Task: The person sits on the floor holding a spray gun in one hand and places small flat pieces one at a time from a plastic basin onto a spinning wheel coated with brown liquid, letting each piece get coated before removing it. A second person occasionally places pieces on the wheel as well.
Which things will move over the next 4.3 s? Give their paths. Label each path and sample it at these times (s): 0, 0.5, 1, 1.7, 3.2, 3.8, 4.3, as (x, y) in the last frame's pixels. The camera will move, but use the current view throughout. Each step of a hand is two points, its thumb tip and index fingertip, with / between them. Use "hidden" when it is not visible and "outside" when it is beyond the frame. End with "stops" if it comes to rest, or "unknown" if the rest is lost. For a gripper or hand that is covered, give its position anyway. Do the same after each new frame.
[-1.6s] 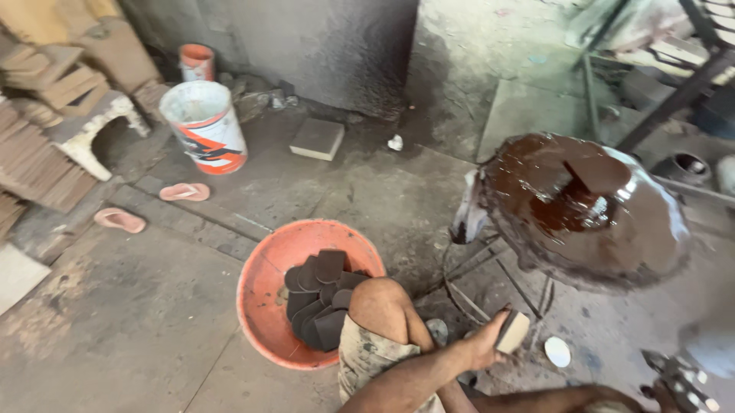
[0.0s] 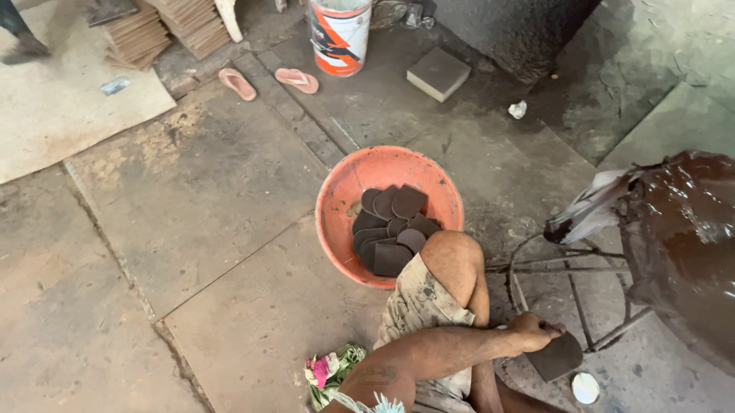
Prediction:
flat arch-shaped piece: (555, 356) (561, 343) (561, 348) (552, 358) (688, 375) outside outside
left hand: (576, 330)/(557, 331) (578, 366)/(552, 320) (576, 364)/(554, 321) (546, 337)/(547, 336) (646, 379)/(658, 320) outside (640, 246)/(641, 218)

